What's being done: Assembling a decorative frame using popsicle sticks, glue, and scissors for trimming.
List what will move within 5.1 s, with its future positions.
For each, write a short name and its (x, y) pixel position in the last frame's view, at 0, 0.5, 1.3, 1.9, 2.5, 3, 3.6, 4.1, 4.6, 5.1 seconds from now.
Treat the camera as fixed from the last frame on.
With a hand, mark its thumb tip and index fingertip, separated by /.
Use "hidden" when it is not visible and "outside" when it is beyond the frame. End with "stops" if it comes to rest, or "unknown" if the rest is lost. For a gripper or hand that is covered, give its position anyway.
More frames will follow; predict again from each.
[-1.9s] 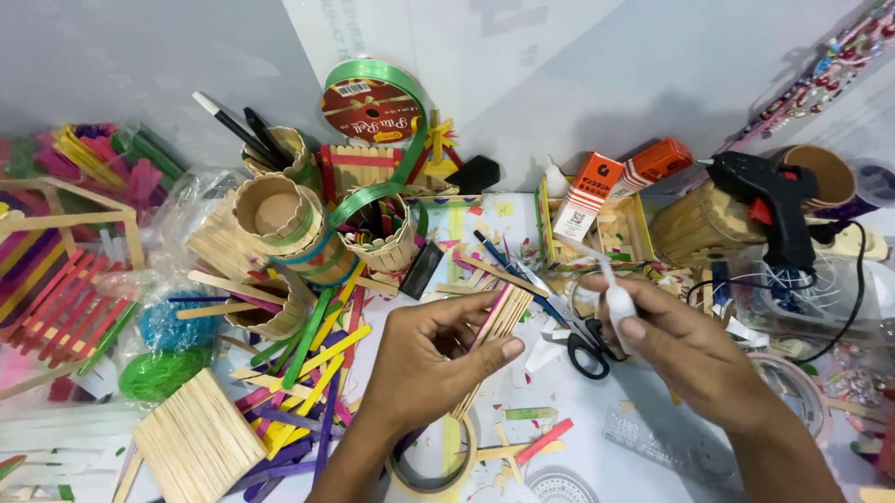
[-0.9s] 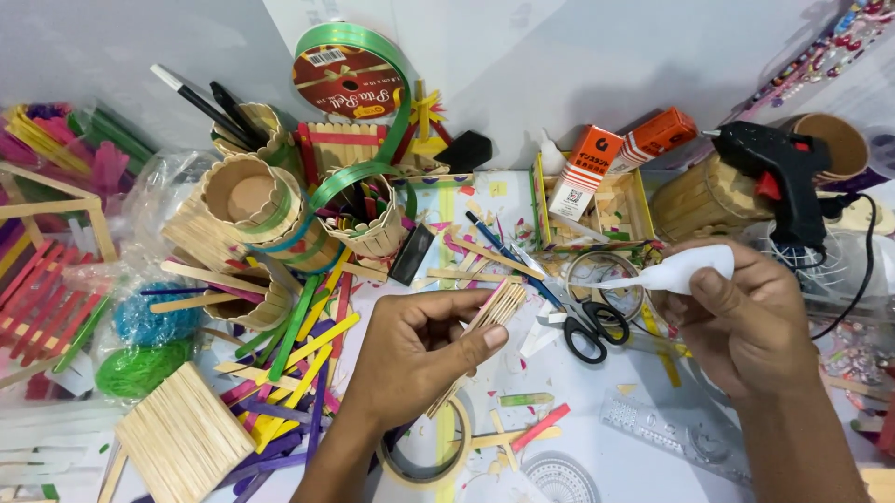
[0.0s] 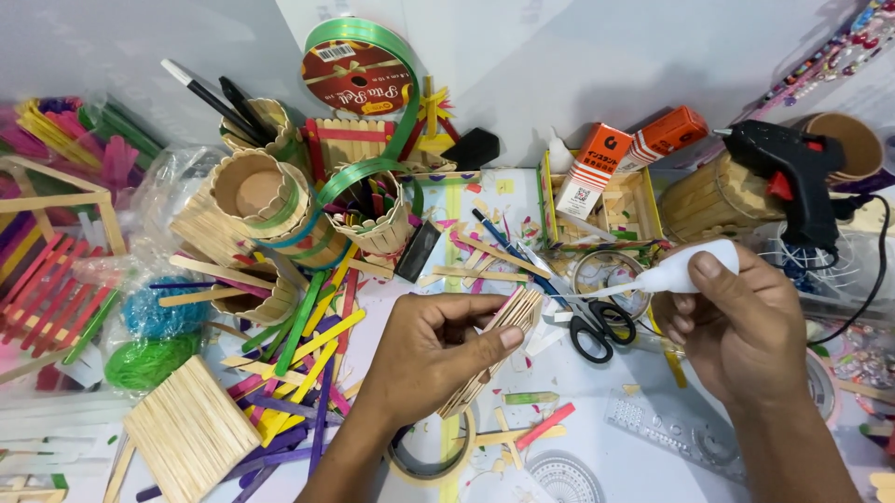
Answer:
popsicle stick frame with pink stripes: (491, 351) (492, 352) (492, 353) (493, 352) (492, 352) (493, 352) (493, 353) (492, 351) (517, 389) (524, 397)
white glue bottle with long nozzle: (688, 267) (684, 268) (684, 268) (684, 267) (684, 267) (684, 266) (688, 265) (699, 264) (627, 289) (619, 316)
left hand: (519, 338)/(518, 305) (521, 337)/(522, 308) (520, 338)/(523, 309) (520, 338)/(523, 309) (520, 339)/(523, 310) (520, 339)/(523, 310) (520, 339)/(520, 310) (516, 332)/(520, 301) (531, 349)/(546, 342) (546, 359)/(558, 363)
right hand: (700, 262)/(692, 286) (693, 265)/(692, 290) (693, 264)/(692, 290) (693, 261)/(695, 290) (692, 262)/(696, 288) (692, 260)/(691, 285) (694, 258)/(694, 281) (711, 259)/(696, 273) (615, 313)/(613, 288) (573, 341)/(585, 332)

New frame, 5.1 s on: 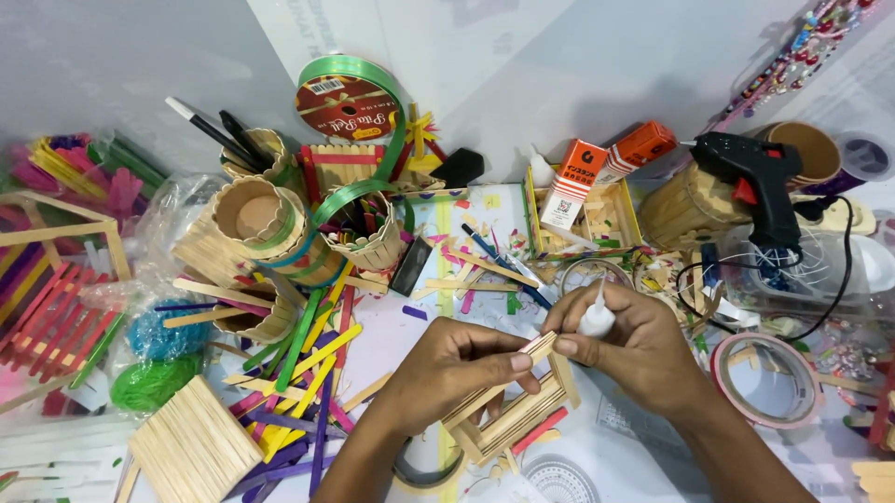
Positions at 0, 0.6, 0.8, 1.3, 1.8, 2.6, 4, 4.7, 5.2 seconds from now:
popsicle stick frame with pink stripes: (512, 398) (511, 378) (503, 358) (462, 326) (470, 333) stops
white glue bottle with long nozzle: (597, 317) (622, 287) (631, 274) (667, 273) (664, 278) (676, 281) stops
left hand: (530, 361)/(543, 365) (491, 326)/(515, 338) (466, 303)/(493, 311) (469, 303)/(499, 310) (473, 317)/(504, 314) (473, 326)/(499, 321) (475, 322)/(500, 327) (480, 320)/(508, 327) (480, 317)/(510, 324)
right hand: (556, 342)/(567, 334) (587, 306)/(592, 295) (607, 293)/(604, 281) (663, 293)/(673, 258) (665, 285)/(665, 258) (666, 291)/(673, 260) (667, 289)/(682, 267) (667, 291)/(676, 264) (671, 285)/(682, 265)

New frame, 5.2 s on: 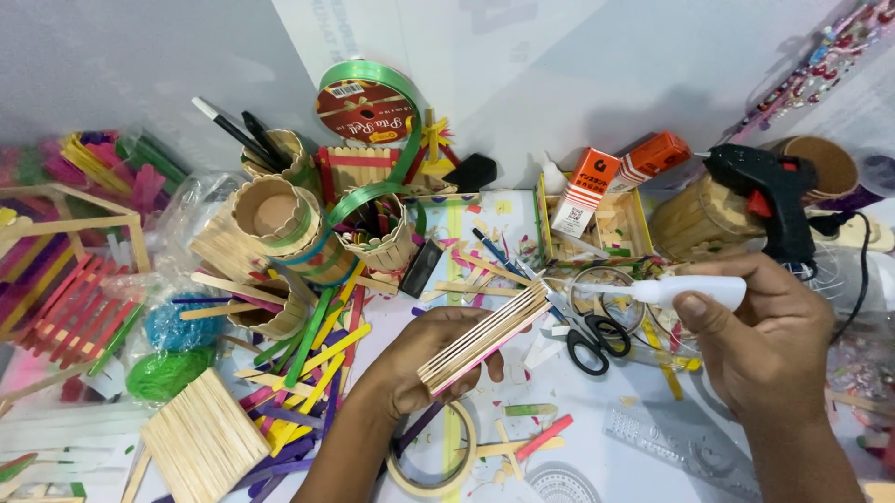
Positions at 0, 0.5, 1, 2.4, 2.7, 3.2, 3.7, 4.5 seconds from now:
popsicle stick frame with pink stripes: (484, 338) (477, 331) (472, 325) (515, 283) (496, 255) (465, 256) (426, 242) (417, 237)
white glue bottle with long nozzle: (691, 292) (689, 262) (598, 227) (562, 250) stops
left hand: (490, 321)/(519, 329) (486, 311)/(522, 322) (475, 312)/(521, 320) (386, 259)/(505, 303) (518, 341)/(497, 280) (507, 312)/(465, 259) (472, 296)/(433, 248) (458, 294)/(425, 243)
right hand: (683, 294)/(694, 276) (683, 266)/(707, 244) (584, 235)/(591, 227) (590, 302)/(599, 265) (578, 277)/(578, 268) (530, 303)/(534, 262) (594, 357)/(591, 316) (616, 364)/(587, 316)

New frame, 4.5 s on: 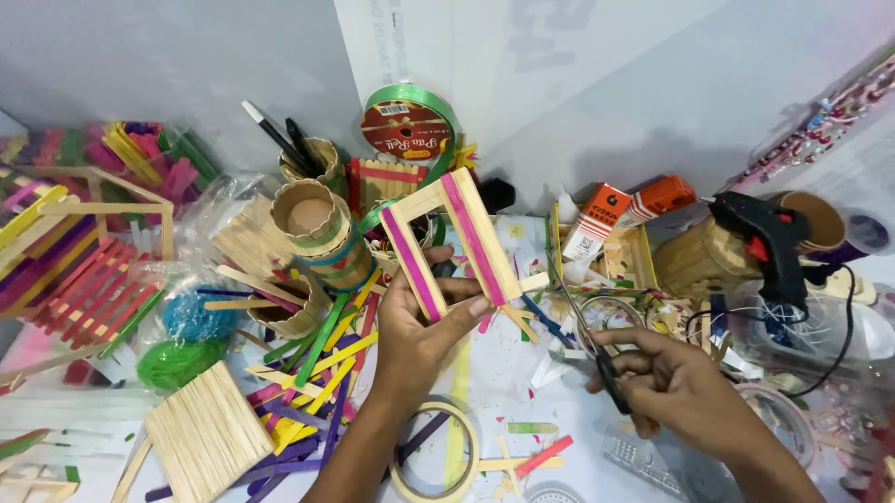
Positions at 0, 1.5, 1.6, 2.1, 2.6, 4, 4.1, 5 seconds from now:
popsicle stick frame with pink stripes: (449, 247) (484, 269) (484, 270) (486, 268) (487, 268) (487, 378) (522, 394) (541, 365)
black-handled scissors: (594, 349) (575, 368) (574, 368) (574, 366) (573, 365) (573, 376) (575, 384) (549, 371)
left hand: (484, 302)/(454, 253) (521, 325)/(488, 282) (521, 325)/(488, 283) (521, 324)/(486, 283) (522, 328)/(487, 280) (510, 335)/(481, 302) (514, 332)/(507, 311) (461, 306)/(490, 286)
right hand: (619, 385)/(593, 338) (565, 397)/(556, 350) (567, 396)/(558, 349) (566, 401)/(562, 353) (564, 397)/(558, 349) (576, 391)/(557, 349) (578, 393)/(551, 353) (585, 372)/(576, 373)

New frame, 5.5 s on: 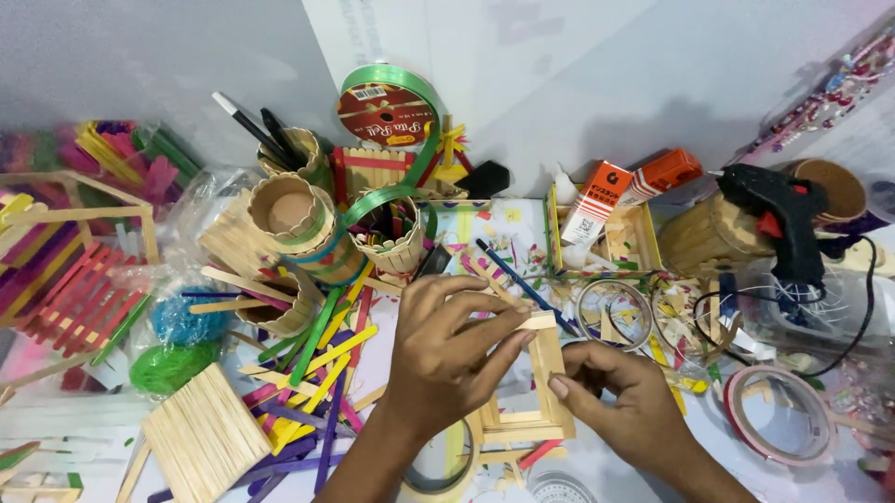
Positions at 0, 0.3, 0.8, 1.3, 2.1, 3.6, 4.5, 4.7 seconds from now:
popsicle stick frame with pink stripes: (523, 377) (522, 382) (530, 383) (527, 387) (547, 348) (556, 380) (555, 376) (553, 337)
left hand: (530, 329)/(526, 314) (528, 326)/(525, 315) (521, 322)/(512, 319) (530, 329)/(524, 324) (536, 346)/(506, 293) (557, 356)/(540, 332) (525, 340)/(527, 298) (511, 312)/(504, 278)
right hand: (553, 383)/(550, 377) (557, 378)/(556, 381) (564, 373)/(557, 378) (556, 385)/(550, 381) (583, 371)/(592, 355) (604, 357)/(604, 346) (608, 322)/(600, 333) (583, 346)/(579, 342)

